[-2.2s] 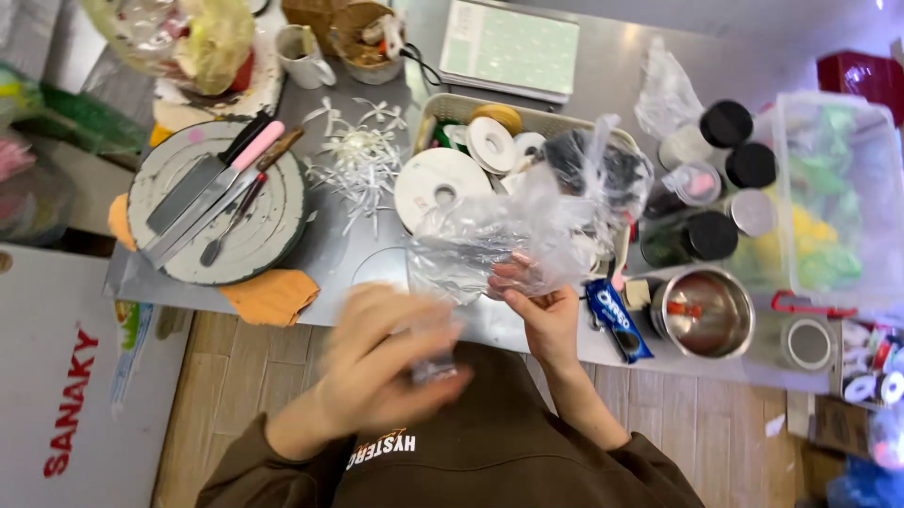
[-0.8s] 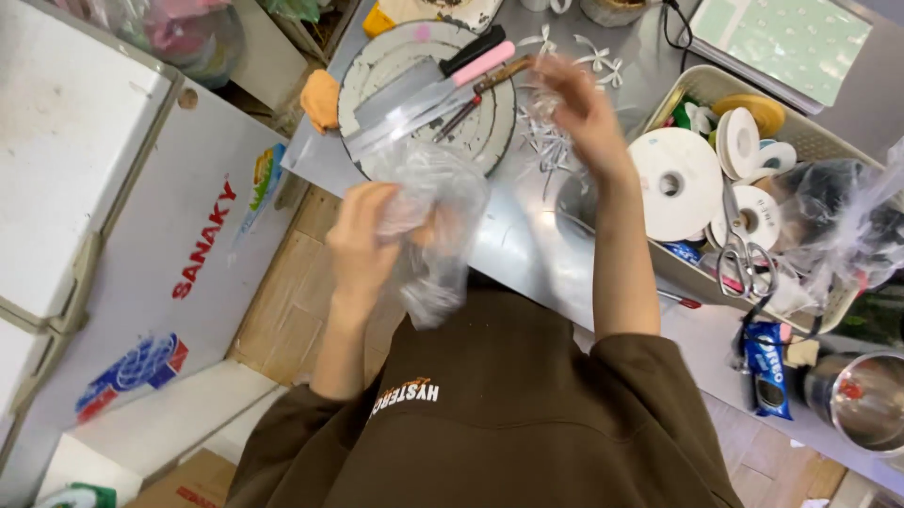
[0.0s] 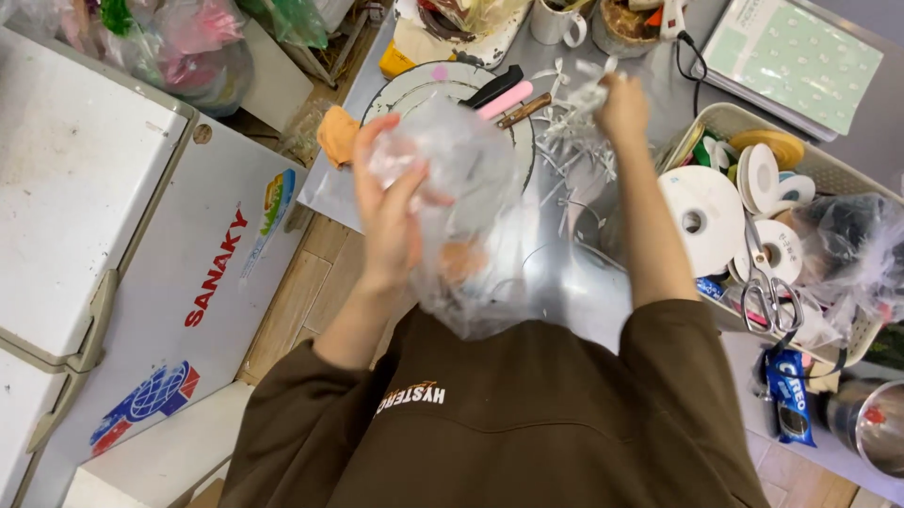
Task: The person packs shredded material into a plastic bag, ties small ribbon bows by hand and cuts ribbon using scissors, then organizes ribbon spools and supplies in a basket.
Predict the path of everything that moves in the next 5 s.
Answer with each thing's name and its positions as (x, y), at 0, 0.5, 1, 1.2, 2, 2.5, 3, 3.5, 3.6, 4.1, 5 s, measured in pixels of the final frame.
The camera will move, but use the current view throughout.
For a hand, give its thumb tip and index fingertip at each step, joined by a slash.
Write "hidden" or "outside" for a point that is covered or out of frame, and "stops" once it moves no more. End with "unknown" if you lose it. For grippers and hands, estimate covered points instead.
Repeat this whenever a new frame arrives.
clear plastic bag: (455, 212) (540, 170) (510, 162) (527, 149) (440, 187) (492, 180) (493, 209) (456, 190) (460, 191) (473, 188) (471, 190)
large bunch of white ribbon bows: (579, 116) (589, 81) (488, 137) (504, 145) (445, 179) (472, 169) (490, 221) (450, 180) (455, 182) (469, 185) (472, 190)
small bunch of white ribbon bows: (612, 97) (612, 97) (612, 97) (606, 97) (580, 96) (582, 94) (485, 177) hidden hidden hidden hidden
left hand: (420, 169)/(389, 123) (486, 105)/(464, 83) (473, 125)/(450, 112) (460, 129)/(432, 115) (411, 161)/(385, 127) (469, 159)/(457, 101) (435, 181)/(422, 114) (413, 203)/(401, 146) (409, 204)/(396, 146) (419, 215)/(408, 161) (385, 193)/(391, 132)
right hand: (600, 107)/(602, 78) (577, 119)/(580, 78) (499, 167)/(496, 104) (532, 133)/(506, 96) (537, 148)/(553, 102) (589, 104)/(594, 82) (490, 186)/(472, 162) (572, 98)/(579, 66) (565, 133)/(589, 88) (557, 188)/(557, 177) (547, 153)/(518, 120)

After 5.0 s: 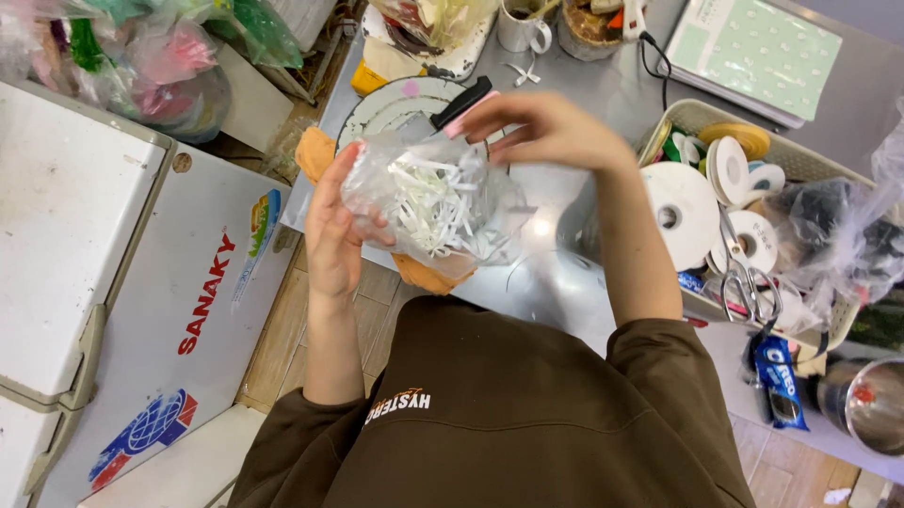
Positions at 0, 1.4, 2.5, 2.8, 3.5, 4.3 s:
clear plastic bag: (432, 200) (447, 224) (405, 185) (437, 219) (552, 311) (569, 216)
large bunch of white ribbon bows: (431, 200) (450, 218) (407, 183) (442, 217) (556, 309) (571, 208)
single white ribbon bow: (524, 73) (555, 73) hidden hidden hidden hidden
left hand: (346, 209)/(353, 149) (381, 220)/(384, 159) (315, 205)/(303, 170) (352, 222)/(353, 158) (484, 305)/(502, 252) (554, 298)/(518, 245)
right hand: (505, 160)/(475, 130) (574, 67)/(582, 44) (509, 250)/(519, 211) (556, 297)/(552, 279) (634, 380)/(645, 373) (656, 241)/(629, 187)

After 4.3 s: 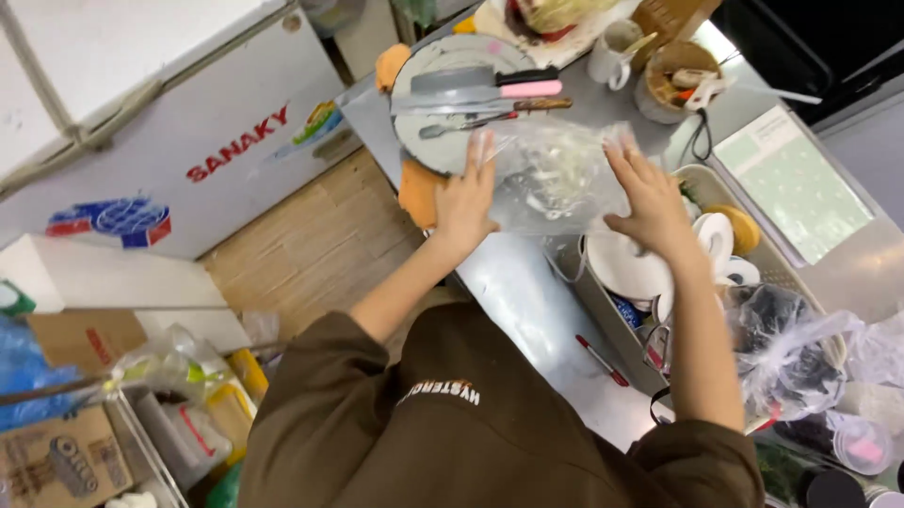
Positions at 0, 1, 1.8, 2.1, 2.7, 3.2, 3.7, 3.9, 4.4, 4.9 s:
clear plastic bag: (554, 172) (598, 145) stops
large bunch of white ribbon bows: (561, 172) (598, 146) (598, 146) (598, 146) hidden hidden hidden hidden hidden hidden
thin white ribbon strip: hidden (596, 279) (628, 236) (670, 325) (712, 365) (755, 379) (851, 429) (834, 416) (795, 373) (782, 370)
large white ribbon spool: (626, 257) (626, 257) (626, 257) (626, 257) (656, 224) (649, 218) stops
left hand: (497, 231)/(490, 144) (580, 270)/(559, 259) (641, 211)/(633, 215) (682, 223)/(677, 218) (675, 323)/(703, 283) (754, 372)/(736, 367) (763, 377)/(760, 377) (760, 361)/(752, 358) (778, 340)/(785, 344) (769, 349)/(793, 347)
right hand: (613, 223)/(612, 142) (603, 317)/(604, 300) (622, 274)/(606, 272) (671, 379)/(660, 378) (739, 470)/(752, 465) (771, 390)/(750, 389) outside outside (815, 412)/(806, 403) (781, 392)/(780, 374)

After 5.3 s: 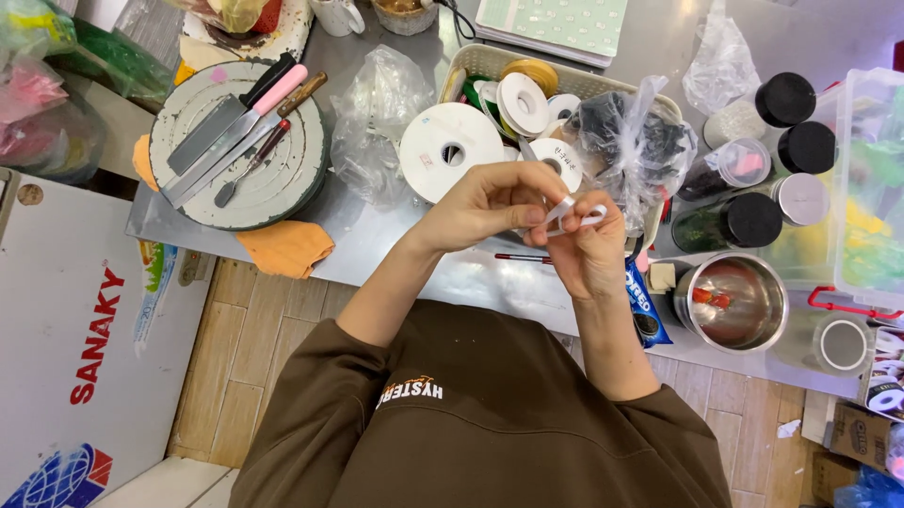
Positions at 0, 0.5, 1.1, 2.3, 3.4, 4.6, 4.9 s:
thin white ribbon strip: (571, 214) (558, 206) (558, 201) (563, 217) (580, 213) (581, 217) (567, 220)
left hand: (540, 216)/(562, 205) (543, 206)/(566, 195) (542, 216)/(562, 199) (548, 216)/(564, 201) (563, 227)/(558, 194) (558, 218)/(547, 214) (556, 214)/(550, 210)
right hand: (589, 228)/(579, 211) (565, 196)/(555, 193) (555, 205)/(554, 193) (561, 214)/(578, 223) (623, 223)/(637, 224) (575, 222)/(574, 216) (565, 229)/(579, 217)

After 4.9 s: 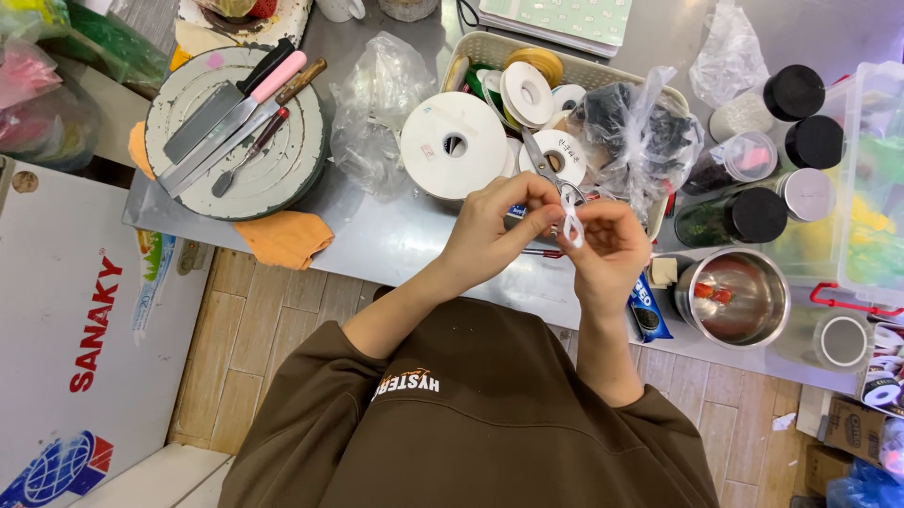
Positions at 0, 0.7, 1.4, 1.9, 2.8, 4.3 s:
thin white ribbon strip: (571, 219) (581, 224) (564, 218) (568, 206) (557, 206) (566, 217)
left hand: (560, 213)/(553, 209) (556, 217)/(568, 203) (552, 198)/(558, 189) (547, 197)/(549, 183) (547, 197)/(549, 188) (551, 207)/(565, 195)
right hand: (568, 227)/(582, 216) (571, 227)/(571, 219) (569, 212)/(578, 210) (565, 216)/(586, 190) (575, 223)/(569, 209) (588, 211)/(589, 211)

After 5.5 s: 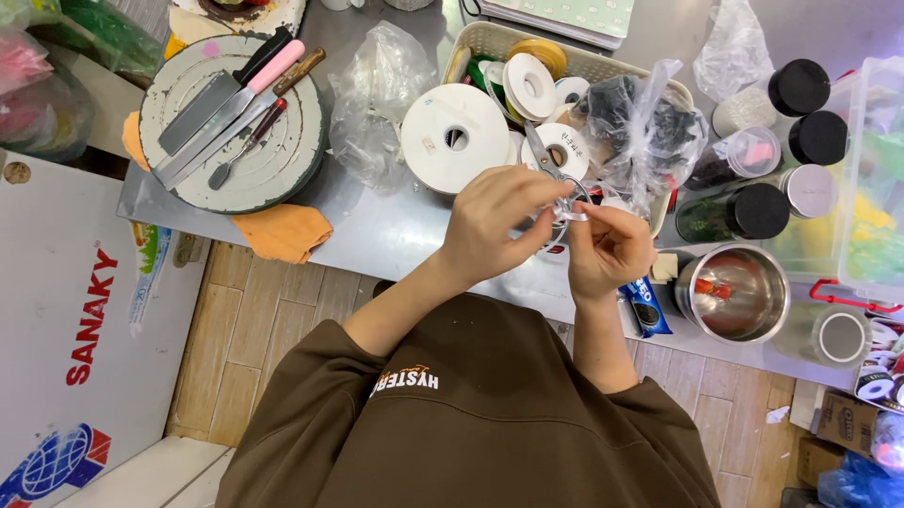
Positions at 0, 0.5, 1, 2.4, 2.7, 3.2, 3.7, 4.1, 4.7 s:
thin white ribbon strip: (568, 210) (568, 211) (567, 207) (561, 203) (565, 210) (562, 196) (570, 204) (557, 200) (554, 196)
left hand: (547, 208)/(562, 186) (542, 206)/(547, 197) (549, 199)/(548, 188) (543, 211)/(523, 171) (540, 216)/(528, 176) (542, 184)/(544, 169) (543, 191)/(524, 189) (533, 189)/(520, 188) (532, 182)/(518, 184)
right hand: (578, 207)/(597, 210) (581, 204)/(603, 206) (576, 204)/(596, 202) (576, 197)/(606, 206) (587, 193)/(597, 188) (572, 194)/(581, 188) (592, 196)/(632, 201) (579, 200)/(614, 221) (574, 201)/(608, 214)

